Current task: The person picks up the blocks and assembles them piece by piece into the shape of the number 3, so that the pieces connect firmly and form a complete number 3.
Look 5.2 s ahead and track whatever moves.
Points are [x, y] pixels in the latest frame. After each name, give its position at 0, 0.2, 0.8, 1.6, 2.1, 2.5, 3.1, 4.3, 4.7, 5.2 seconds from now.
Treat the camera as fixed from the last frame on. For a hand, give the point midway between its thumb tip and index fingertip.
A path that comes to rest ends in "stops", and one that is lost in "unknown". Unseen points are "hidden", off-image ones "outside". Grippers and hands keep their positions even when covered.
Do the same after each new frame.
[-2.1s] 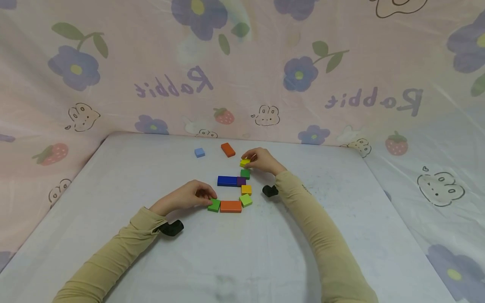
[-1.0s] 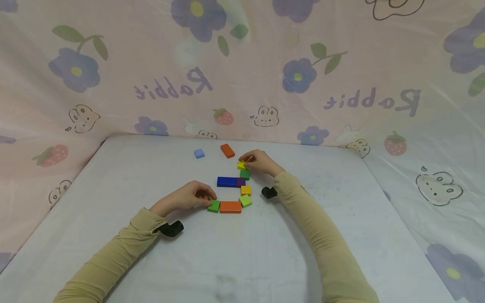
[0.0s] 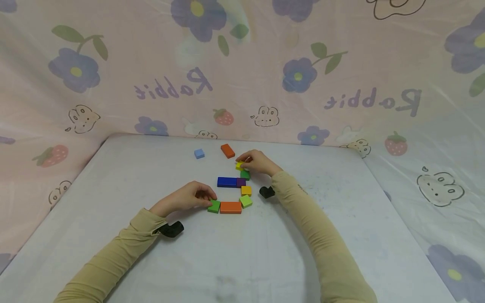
left hand: [215, 204] [215, 204] [215, 204] [215, 204] [215, 204] [215, 204] [217, 193] [224, 153] [223, 149] [228, 148]

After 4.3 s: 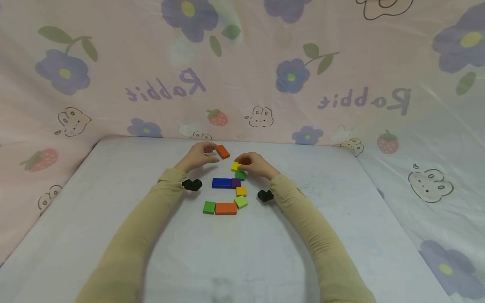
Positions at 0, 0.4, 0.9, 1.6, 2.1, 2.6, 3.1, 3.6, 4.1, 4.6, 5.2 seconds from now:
orange rectangular block: [223, 151] [223, 151] [223, 151] [222, 152] [220, 154] [217, 154] [216, 161] [220, 165] stops
left hand: [219, 154] [218, 150] [222, 149] [224, 152] [221, 153] [217, 153] [216, 162] [221, 166] stops

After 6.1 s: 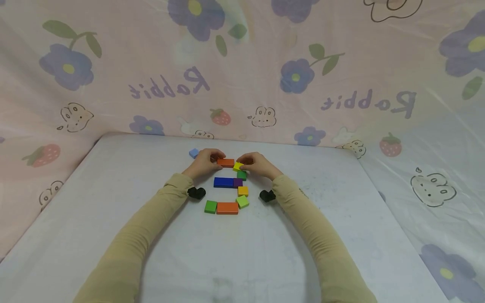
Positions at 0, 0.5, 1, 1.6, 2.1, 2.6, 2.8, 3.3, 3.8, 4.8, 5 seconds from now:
light blue square block: [194, 153] [194, 153] [194, 153] [194, 153] [194, 153] [194, 153] [195, 154] [201, 155] [204, 158] [210, 162] [211, 163]
left hand: [225, 163] [222, 160] [203, 149] [196, 152] [196, 153] [196, 153] [197, 154] [203, 155] [206, 158] [212, 163] [212, 163]

